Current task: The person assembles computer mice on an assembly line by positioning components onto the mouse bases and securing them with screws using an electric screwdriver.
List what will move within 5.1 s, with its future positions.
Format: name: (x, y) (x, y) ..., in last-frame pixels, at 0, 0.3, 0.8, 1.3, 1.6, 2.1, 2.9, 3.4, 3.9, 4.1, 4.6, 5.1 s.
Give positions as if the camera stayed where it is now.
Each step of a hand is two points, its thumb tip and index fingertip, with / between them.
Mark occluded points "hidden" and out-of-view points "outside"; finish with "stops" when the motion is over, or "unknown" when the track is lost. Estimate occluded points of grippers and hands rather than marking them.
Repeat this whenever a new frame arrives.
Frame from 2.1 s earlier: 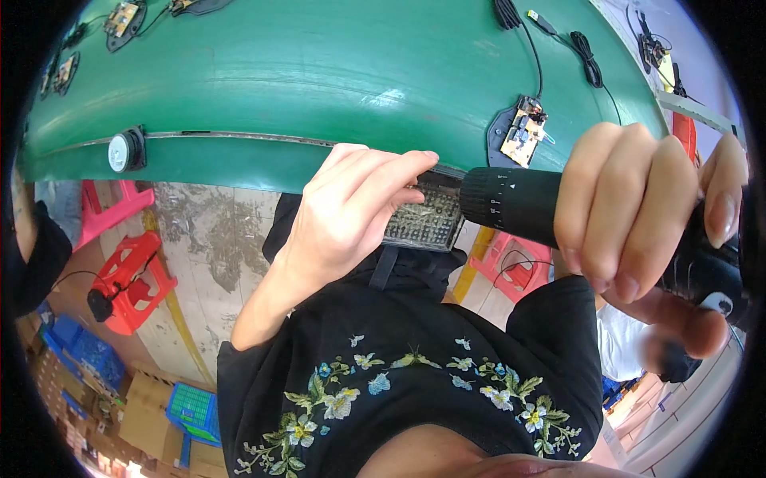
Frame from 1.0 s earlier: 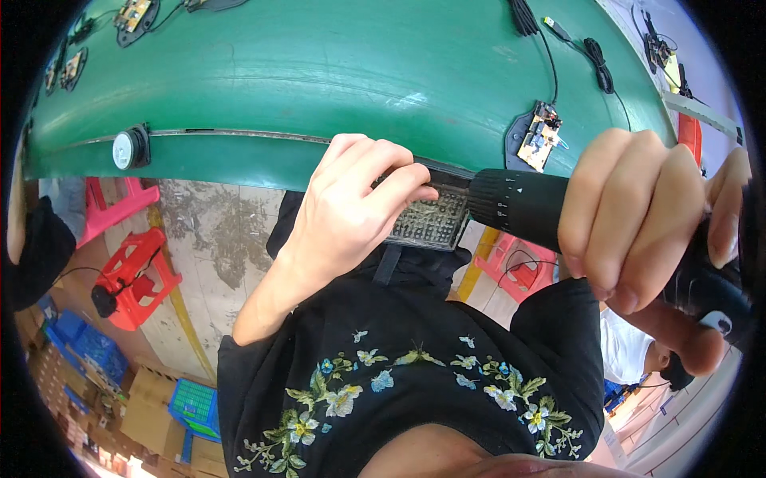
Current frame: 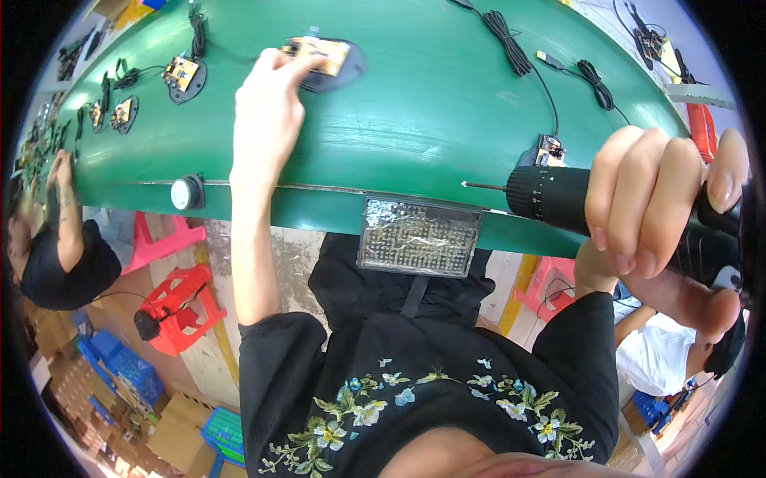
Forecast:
black electric screwdriver: (628, 209) (631, 173) (609, 88) (578, 67) (576, 65) (576, 78) (625, 187) (615, 188) (616, 159) (615, 112) (609, 92) (640, 135)
wired mouse base with circuit board: (323, 61) (420, 135) (430, 136) (431, 131) (452, 122) (467, 113) (477, 134) (475, 141) (514, 160) stops
left hand: (296, 74)/(318, 55) (400, 135)/(413, 136) (403, 146)/(436, 120) (417, 156)/(430, 127) (446, 156)/(469, 127) (467, 147)/(479, 137) (454, 170)/(479, 134) (450, 172)/(481, 139) (443, 201)/(461, 147) (384, 243)/(386, 211) (378, 231)/(378, 218) (391, 235)/(386, 217)
right hand: (690, 357)/(724, 202) (706, 330)/(706, 146) (710, 144)/(621, 5) (664, 69)/(581, 4) (638, 43)/outside (603, 40)/outside (685, 273)/(677, 265) (685, 285)/(674, 243) (707, 324)/(695, 127) (718, 243)/(641, 29) (690, 130)/(600, 30) (727, 234)/(708, 150)

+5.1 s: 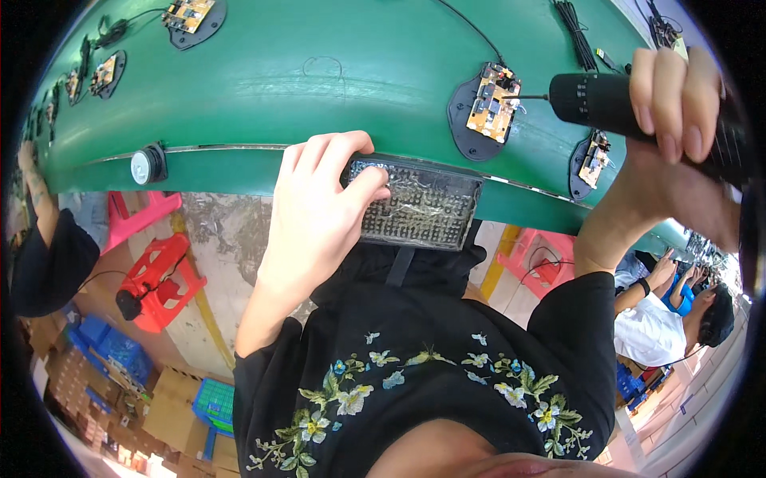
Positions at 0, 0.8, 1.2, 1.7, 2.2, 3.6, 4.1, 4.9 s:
black electric screwdriver: (658, 114) (634, 239) (643, 236) (669, 211) (666, 159) (630, 47) (644, 201) (629, 206)
wired mouse base with circuit board: (194, 17) (194, 17) (194, 17) (194, 17) (383, 59) (474, 113) stops
left hand: (380, 196)/(376, 177) (439, 199)/(446, 186) (449, 195)/(462, 178) (291, 9)/outside (374, 99)/(377, 69) (405, 168)/(411, 148) (435, 166)/(442, 147) (424, 181)/(434, 158)
right hand: (733, 229)/(724, 146) (685, 354)/(688, 329) (691, 340)/(691, 315) (696, 339)/(735, 235) unknown

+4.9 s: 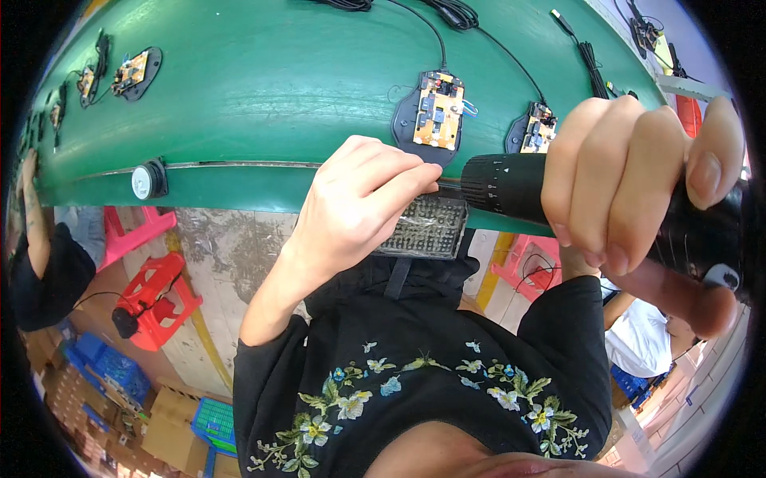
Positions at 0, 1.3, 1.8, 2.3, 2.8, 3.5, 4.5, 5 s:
black electric screwdriver: (604, 201) (620, 79) (624, 229) (604, 222) (601, 217) (646, 193) (586, 35) (624, 170)
wired mouse base with circuit board: (136, 73) (136, 73) (136, 73) (136, 73) (136, 73) (264, 43) (429, 101) (460, 110)
left hand: (419, 193)/(428, 171) (391, 210)/(392, 193) (411, 198)/(430, 183) (421, 193)/(423, 183) (418, 195)/(424, 176) (249, 44)/(266, 22) (396, 123)/(402, 105) (427, 145)/(442, 120)
right hand: (706, 298)/(659, 237) (723, 149)/(652, 19) (681, 351)/(680, 315) (644, 353)/(642, 284) (644, 373)/(691, 256) (707, 296)/(732, 168) (675, 86)/outside (710, 327)/(734, 182)

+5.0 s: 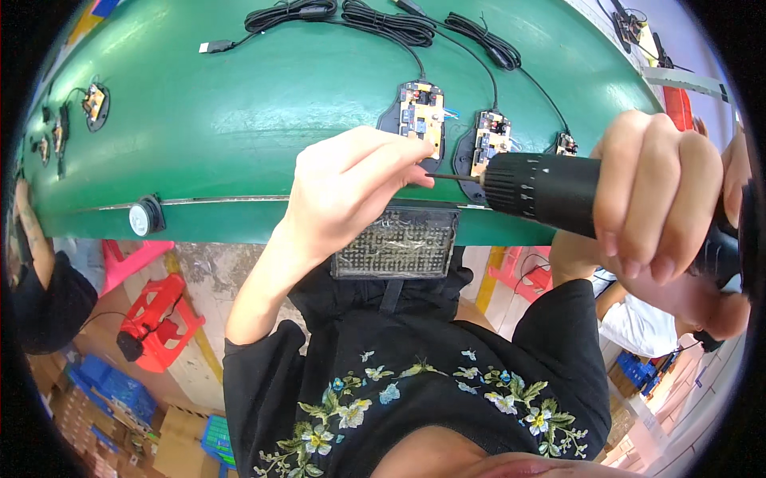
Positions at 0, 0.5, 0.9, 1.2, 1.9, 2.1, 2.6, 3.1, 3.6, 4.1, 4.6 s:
black electric screwdriver: (616, 203) (602, 201) (610, 125) (599, 94) (597, 83) (606, 90) (621, 166) (625, 141) (614, 90) (616, 88) (642, 139)
wired mouse base with circuit board: (416, 122) (416, 122) (416, 122) (416, 122) (416, 122) (416, 122) (416, 122) (416, 122) (416, 122) (416, 122) (486, 149)
left hand: (413, 171)/(426, 147) (423, 183)/(433, 159) (366, 240)/(362, 215) (377, 240)/(376, 221) (374, 227)/(380, 217) (381, 204)/(392, 189) (423, 155)/(436, 136) (416, 153)/(434, 128) (387, 155)/(403, 139) (399, 152)/(410, 136) (421, 170)/(424, 149)
right hand: (700, 361)/(737, 222) (684, 379)/(732, 233) (707, 269)/(660, 68) (704, 155)/(611, 15) (687, 111)/(596, 14) (711, 145)/(626, 24) (705, 329)/(725, 149) (712, 285)/(693, 90) (716, 170)/(636, 16) (710, 147)/(634, 41) (693, 197)/(673, 138)

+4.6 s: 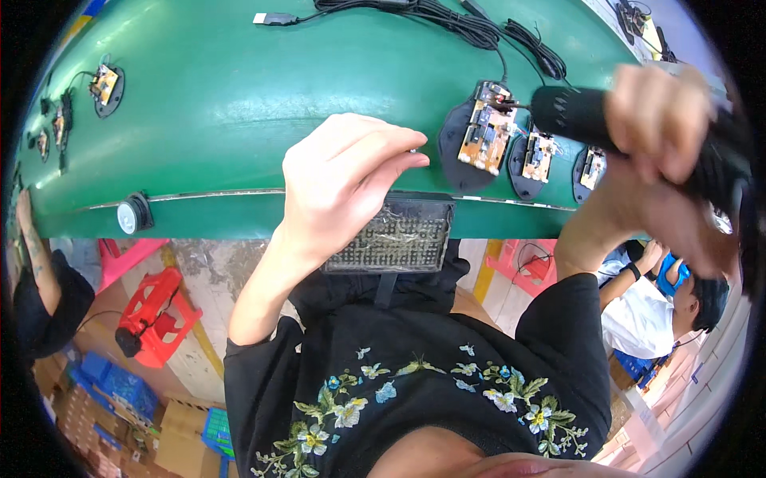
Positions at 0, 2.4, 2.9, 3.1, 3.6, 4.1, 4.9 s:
black electric screwdriver: (646, 129) (683, 170) (629, 123) (617, 112) (617, 97) (603, 79) (615, 249)
wired mouse base with circuit board: (480, 137) (550, 171) stops
wired mouse base with circuit board: (107, 88) (287, 92) (482, 157) stops
left hand: (413, 160)/(416, 139) (300, 115)/(282, 53) (358, 249)/(358, 225) (370, 239)/(370, 216) (389, 246)/(383, 232) (377, 218)/(373, 200) (433, 205)/(427, 191)

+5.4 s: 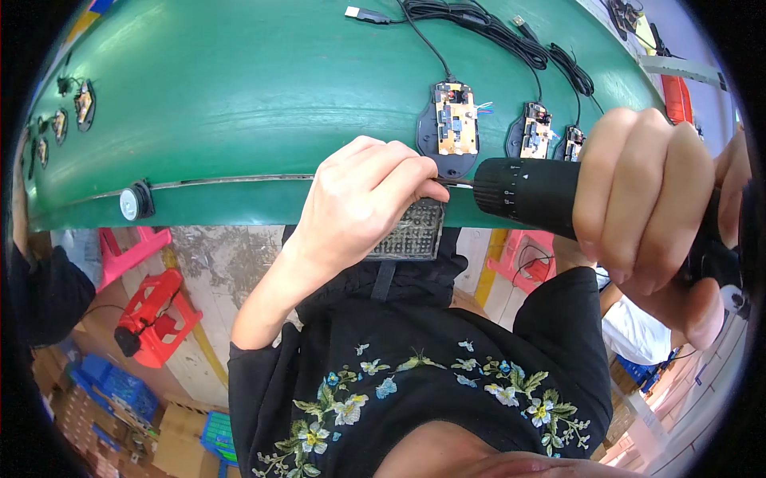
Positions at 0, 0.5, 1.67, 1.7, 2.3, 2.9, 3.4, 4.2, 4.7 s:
black electric screwdriver: (610, 203) (610, 206) (637, 126) (637, 121) (626, 91) (627, 105) (573, 242) (558, 230) (550, 230)
left hand: (431, 190)/(429, 173) (439, 192)/(427, 173) (350, 217)/(338, 202) (349, 215)/(338, 203) (357, 211)/(344, 201) (373, 212)/(365, 200) (386, 212)/(385, 190) stops
right hand: (667, 338)/(736, 238) (664, 340)/(728, 233) (716, 161)/(704, 88) (712, 151)/(697, 76) (636, 70)/(631, 25) (685, 132)/(670, 63) (694, 369)/(724, 344) (668, 379)/(699, 344) (658, 381)/(696, 344)

